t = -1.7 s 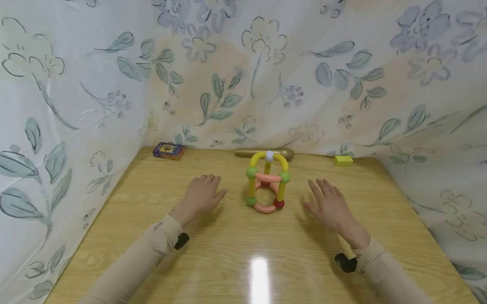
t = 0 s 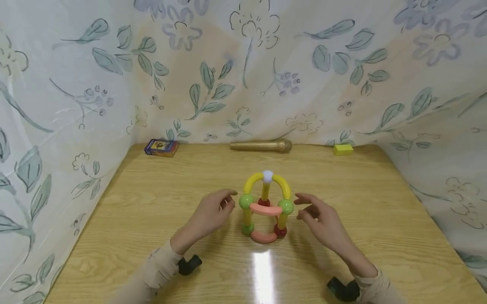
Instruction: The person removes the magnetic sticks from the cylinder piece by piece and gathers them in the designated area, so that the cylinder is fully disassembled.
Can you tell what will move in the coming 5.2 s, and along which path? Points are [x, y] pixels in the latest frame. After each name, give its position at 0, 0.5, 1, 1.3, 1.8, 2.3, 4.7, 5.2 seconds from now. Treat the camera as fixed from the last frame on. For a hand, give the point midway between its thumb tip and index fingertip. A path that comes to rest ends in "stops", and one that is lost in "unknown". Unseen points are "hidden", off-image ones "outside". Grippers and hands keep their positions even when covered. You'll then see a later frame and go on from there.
curved yellow magnetic stick: [284, 184] [284, 193] [287, 195] [288, 193] [287, 198] [286, 198] [323, 206] [323, 206]
curved yellow magnetic stick: [251, 181] [251, 181] [251, 181] [251, 181] [251, 181] [248, 179] [264, 169] [265, 169]
white magnetic ball: [268, 176] [268, 176] [268, 176] [268, 176] [268, 176] [266, 175] [281, 177] [278, 176]
straight yellow magnetic stick: [266, 190] [266, 190] [266, 190] [266, 190] [266, 190] [264, 190] [277, 193] [273, 193]
curved pink magnetic stick: [266, 210] [266, 210] [266, 210] [266, 210] [266, 210] [265, 209] [251, 196] [248, 194]
green magnetic ball: [286, 206] [286, 206] [286, 206] [286, 206] [286, 206] [284, 205] [267, 208] [265, 204]
straight yellow magnetic stick: [282, 220] [282, 220] [282, 220] [282, 220] [282, 220] [280, 220] [265, 222] [264, 220]
green magnetic ball: [246, 201] [246, 201] [246, 201] [246, 201] [246, 201] [245, 200] [246, 178] hidden
left hand: [240, 199] [270, 175] [270, 176] [268, 176] [249, 173] [250, 223] unknown
right hand: [298, 204] [272, 177] [276, 176] [285, 185] [298, 196] [282, 230] [288, 190] [278, 174]

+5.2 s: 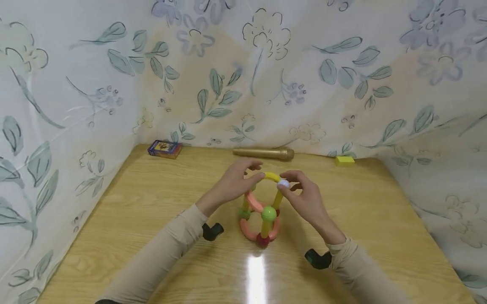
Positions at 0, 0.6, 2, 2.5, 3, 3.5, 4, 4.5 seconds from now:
curved yellow magnetic stick: [271, 177] [268, 176] [257, 189] stops
white magnetic ball: [283, 184] [284, 185] [283, 187] [278, 184] [297, 183] [291, 180] stops
left hand: [263, 170] [269, 175] [240, 193] [249, 202] stops
right hand: [282, 182] [278, 181] [278, 188] [277, 186] [299, 183] [291, 189] [273, 205] [275, 207]

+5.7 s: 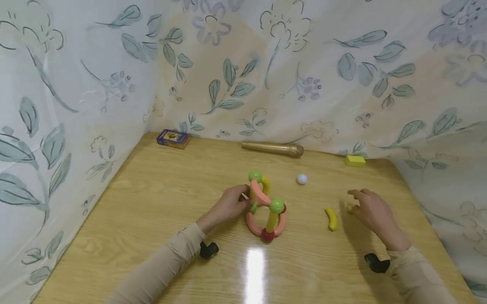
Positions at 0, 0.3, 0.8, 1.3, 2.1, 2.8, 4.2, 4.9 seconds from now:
curved yellow magnetic stick: [266, 183] [266, 183] [265, 182] [319, 196] [343, 218] stops
straight yellow magnetic stick: [352, 209] [368, 213] stops
curved pink magnetic stick: [259, 194] [259, 194] [259, 194] [259, 194] [259, 194] [259, 194] [259, 194] [284, 200]
green magnetic ball: [277, 206] [277, 206] [277, 206] [277, 206] [277, 206] [277, 207] [293, 192] [301, 192]
straight yellow magnetic stick: [272, 221] [272, 221] [272, 221] [272, 221] [272, 221] [274, 223] [291, 206] [291, 206]
green magnetic ball: [255, 177] [255, 177] [255, 177] [255, 177] [255, 177] [255, 178] [259, 191] [259, 191]
left hand: [255, 200] [258, 201] [257, 202] [255, 200] [256, 201] [256, 203] [258, 189] [281, 203]
right hand: [345, 197] [289, 185] [264, 182] [313, 185] [327, 200] [281, 210] [297, 196] [299, 194]

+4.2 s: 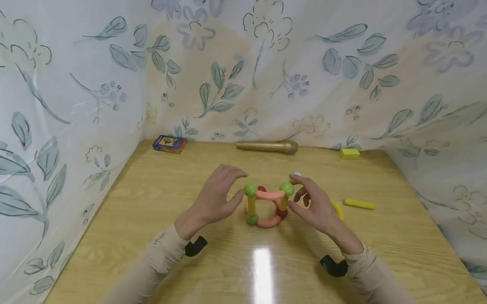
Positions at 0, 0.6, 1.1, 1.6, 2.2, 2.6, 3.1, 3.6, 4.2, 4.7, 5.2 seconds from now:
curved pink magnetic stick: [269, 195] [274, 197] [267, 200] [262, 202] stops
green magnetic ball: [286, 188] [294, 188] [293, 188] [295, 188] [289, 185] [302, 175] [305, 179] [296, 192] stops
straight yellow magnetic stick: [283, 203] [283, 203] [283, 203] [283, 203] [283, 203] [283, 203] [283, 203] [284, 200] [283, 200] [304, 196] [351, 209]
left hand: [250, 188] [273, 200] [268, 209] unknown
right hand: [289, 192] [291, 190] [290, 189] [290, 186] [288, 184] [304, 173] [312, 175] [289, 198] [279, 207] [306, 202] [364, 210]

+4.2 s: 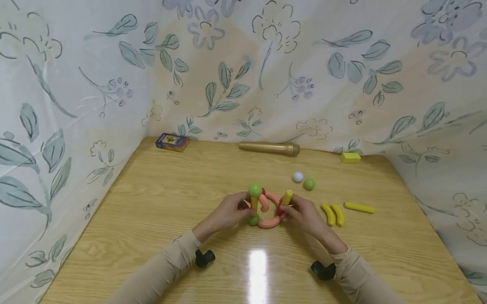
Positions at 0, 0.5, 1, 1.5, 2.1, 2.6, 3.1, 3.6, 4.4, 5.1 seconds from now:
magnetic stick cylinder with pink ring base: [266, 209] [266, 209] [266, 209] [266, 209] [272, 214] [266, 224] [267, 223] [266, 224] [266, 224] [264, 228]
curved pink magnetic stick: [264, 203] [264, 203] [264, 203] [264, 203] [267, 201] [258, 198] [256, 199] [251, 198] stops
straight yellow magnetic stick: [286, 200] [307, 197] [353, 211] [360, 213] stops
green magnetic ball: [255, 190] [255, 190] [255, 190] [255, 190] [259, 187] [260, 182] [259, 183] [258, 182] [258, 184] [262, 183]
left hand: [257, 209] [256, 209] [257, 208] [261, 209] [260, 206] [259, 197] [259, 198] [250, 192] [255, 203] [258, 202]
right hand: [282, 207] [308, 203] [365, 213] [299, 201] [283, 213] [281, 217] [265, 184] [260, 184] [277, 201] [268, 187]

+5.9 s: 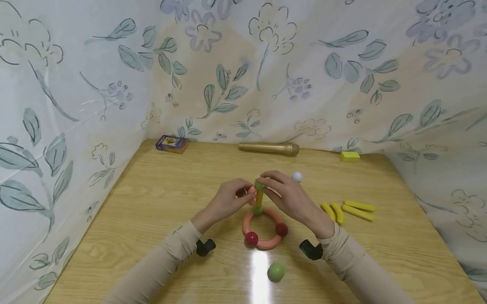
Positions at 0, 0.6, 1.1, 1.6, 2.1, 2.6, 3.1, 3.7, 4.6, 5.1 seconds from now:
curved pink magnetic stick: [251, 195] [199, 204] [193, 206] stops
green magnetic ball: [275, 272] [275, 272] [259, 278] [246, 283] [252, 184] [295, 157] stops
green magnetic ball: [259, 184] [264, 183] [264, 182] [264, 183] [265, 184] [265, 184] [262, 185] [264, 185] [310, 181] [308, 170]
left hand: [256, 195] [200, 202] [237, 252] [237, 283] [250, 190] [255, 198] [262, 203] [253, 206] [239, 211] [245, 219]
right hand: [262, 188] [264, 186] [266, 186] [265, 186] [265, 188] [264, 187] [261, 187] [263, 186] [313, 177] [279, 190]

